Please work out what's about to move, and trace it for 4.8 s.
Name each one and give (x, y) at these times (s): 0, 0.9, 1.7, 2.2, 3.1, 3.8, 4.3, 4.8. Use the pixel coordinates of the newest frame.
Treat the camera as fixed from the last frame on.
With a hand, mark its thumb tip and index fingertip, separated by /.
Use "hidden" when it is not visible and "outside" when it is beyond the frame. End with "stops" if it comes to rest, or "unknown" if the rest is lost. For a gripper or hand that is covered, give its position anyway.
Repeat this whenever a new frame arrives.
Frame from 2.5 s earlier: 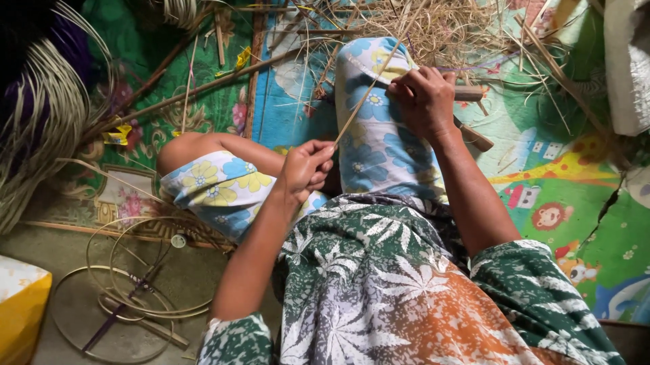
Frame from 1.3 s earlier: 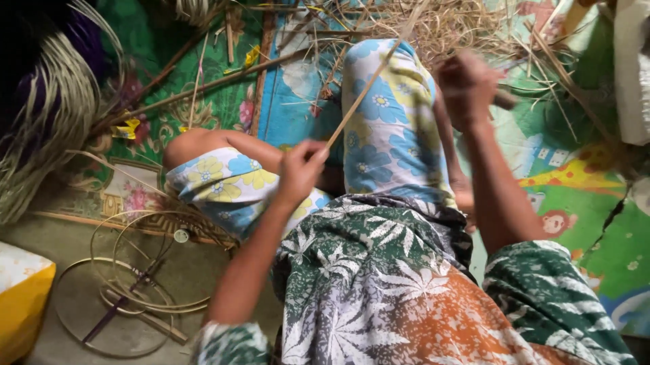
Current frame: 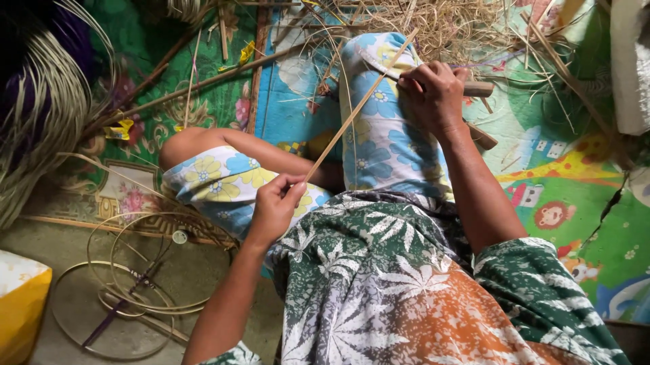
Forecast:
long thin bamboo strip: (343, 128) (342, 119) (355, 116) (312, 171) (256, 224) (285, 201) (563, 120) (483, 94)
curved knife with wooden handle: (427, 83) (428, 82) (426, 82) (424, 80) (365, 49) (506, 73) (628, 94) (583, 171)
left hand: (302, 187)/(307, 183) (322, 153)/(322, 145) (341, 139)/(342, 135) (289, 208)/(293, 199) (237, 252)/(241, 242) (277, 211)/(282, 204) (271, 181)/(260, 166) (346, 189)/(345, 169)
right hand: (399, 79)/(407, 80) (399, 71)/(403, 80) (399, 77)/(408, 81) (399, 73)/(408, 76) (342, 62)/(347, 63) (373, 125)/(374, 115) (571, 133)/(598, 138) (562, 128)/(565, 126)

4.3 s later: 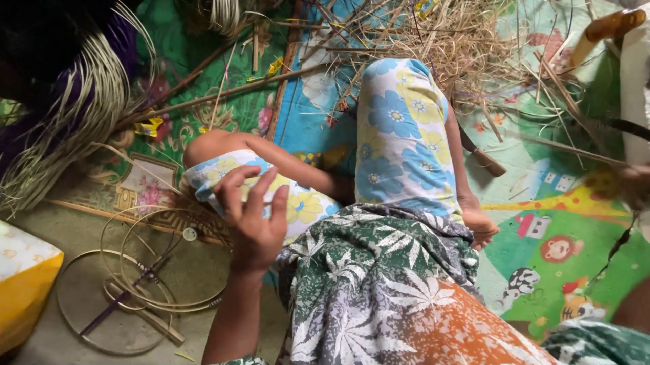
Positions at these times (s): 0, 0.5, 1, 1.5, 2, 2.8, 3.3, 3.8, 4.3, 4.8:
long thin bamboo strip: (569, 149) (492, 119) (426, 93) (384, 56) (356, 74) (229, 175) (282, 143) (361, 95) (427, 50) (422, 58)
curved knife with wooden handle: (632, 129) (587, 200) (440, 151) (481, 112) (457, 119) (477, 100) (477, 91) (441, 106) (433, 111) (432, 110)
left hand: (288, 184)/(279, 169) (357, 199)/(358, 180) (419, 149)/(420, 152) (351, 152)/(361, 150) (316, 176)/(320, 173) (146, 322)/(146, 316) unknown
right hand: (577, 161)/(603, 169) (568, 157)/(570, 156) (420, 106)/(424, 110) (482, 114)/(481, 94) (443, 118)/(445, 105) (476, 104)/(481, 96) (477, 96)/(476, 91) (425, 106)/(423, 100) (405, 110)/(412, 111) (404, 108)/(414, 111)

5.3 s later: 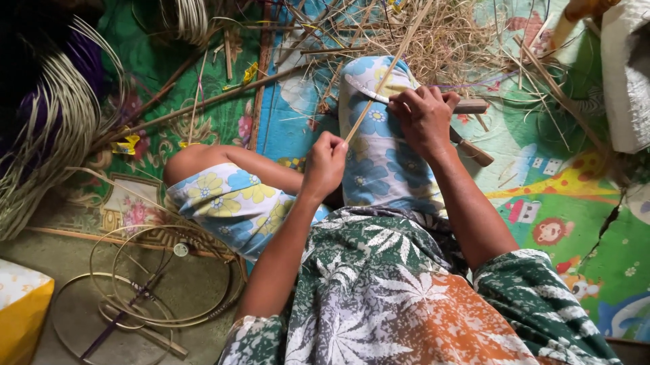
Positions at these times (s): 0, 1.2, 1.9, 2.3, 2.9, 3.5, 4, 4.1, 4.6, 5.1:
long thin bamboo strip: (391, 67) (399, 53) (383, 80) (365, 109) (352, 126) (393, 62) (382, 81) (378, 88) (358, 121) (336, 159)
left hand: (344, 146)/(344, 147) (365, 108)/(367, 108) (341, 152)/(345, 150) (309, 198)/(314, 195) (291, 225)/(296, 220) (363, 113)/(362, 118) (341, 154)/(340, 158) (335, 164)/(335, 167) (297, 228)/(301, 231) (312, 200)/(316, 202)

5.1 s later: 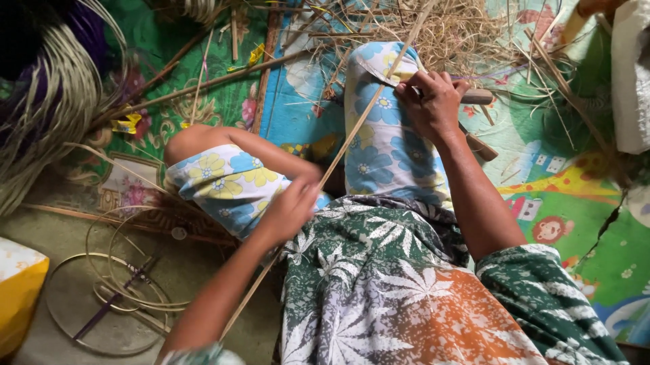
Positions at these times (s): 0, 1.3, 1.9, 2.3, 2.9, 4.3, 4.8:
long thin bamboo strip: (343, 150) (362, 115) (345, 136) (393, 65) (356, 122) (283, 74) (397, 156)
curved knife with wooden handle: (422, 90) (422, 90) (421, 90) (420, 93) (422, 90) (470, 72) (478, 92)
left hand: (318, 190)/(321, 193) (307, 200)/(311, 207) (305, 196)/(309, 204) (368, 107)/(369, 111) (318, 180)/(321, 183) (263, 145)/(260, 136) (417, 150)/(427, 139)
right hand: (396, 87)/(409, 91) (395, 89)/(406, 90) (394, 85)/(408, 89) (396, 90)/(408, 92) (398, 83)/(409, 86) (472, 36)/(454, 40) (485, 66)/(474, 59)

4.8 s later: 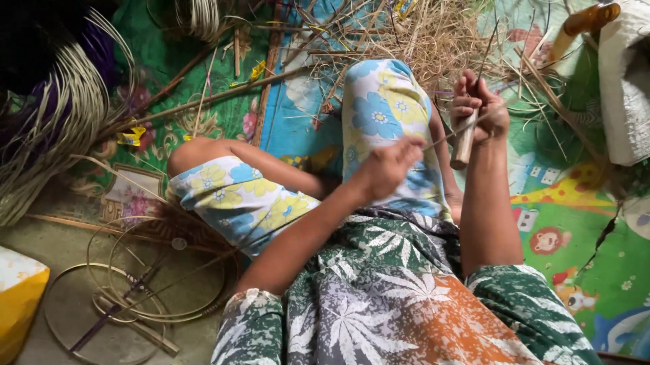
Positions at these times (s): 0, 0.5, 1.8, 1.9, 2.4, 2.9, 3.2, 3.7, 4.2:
long thin bamboo strip: (396, 162) (341, 199) (336, 184) (334, 187) (338, 159) (338, 151) (336, 140) (324, 165) (339, 139)
curved knife with wooden handle: (474, 101) (465, 111) (496, 111) (490, 113) (560, 87) (521, 69) (523, 62) (425, 109) (432, 107)
left hand: (416, 156)/(425, 145) (345, 59)/(314, 24) (291, 157)/(288, 160) (310, 187)/(312, 200) (258, 204)/(260, 210) (256, 208)/(264, 213) (254, 207)/(256, 195) (357, 120)/(356, 121) (303, 184)/(303, 193)
right hand: (481, 76)/(470, 69) (471, 94)/(456, 90) (521, 99)/(488, 89) (516, 101)/(482, 86) (586, 52)/(583, 53) (519, 29)/(537, 26) (528, 8)/(535, 12) (402, 104)/(393, 91) (393, 103)/(387, 94)

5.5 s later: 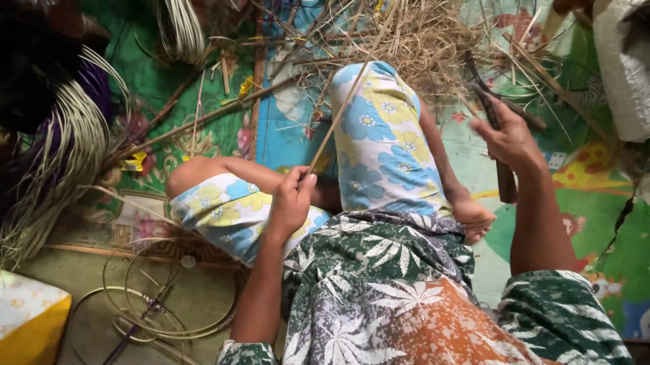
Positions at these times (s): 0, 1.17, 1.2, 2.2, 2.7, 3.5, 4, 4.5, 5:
long thin bamboo strip: (330, 132) (370, 84) (370, 84) (381, 73) (381, 81) (350, 138) (358, 117) (360, 120) (345, 144)
dark-bladed knife with wooden handle: (499, 142) (398, 155) (397, 155) (408, 157) (411, 156) (408, 154) (405, 156) (413, 155) (412, 156)
left hand: (313, 175)/(317, 172) (347, 134)/(352, 134) (347, 134)/(352, 134) (359, 115)/(364, 116) (351, 133)/(356, 133) (294, 230)/(300, 226) (340, 148)/(341, 142) (352, 125)/(354, 123) (330, 164)/(333, 158)
right hand: (472, 126)/(480, 101) (381, 102)/(370, 80) (380, 102)/(368, 81) (377, 111)/(371, 96) stops

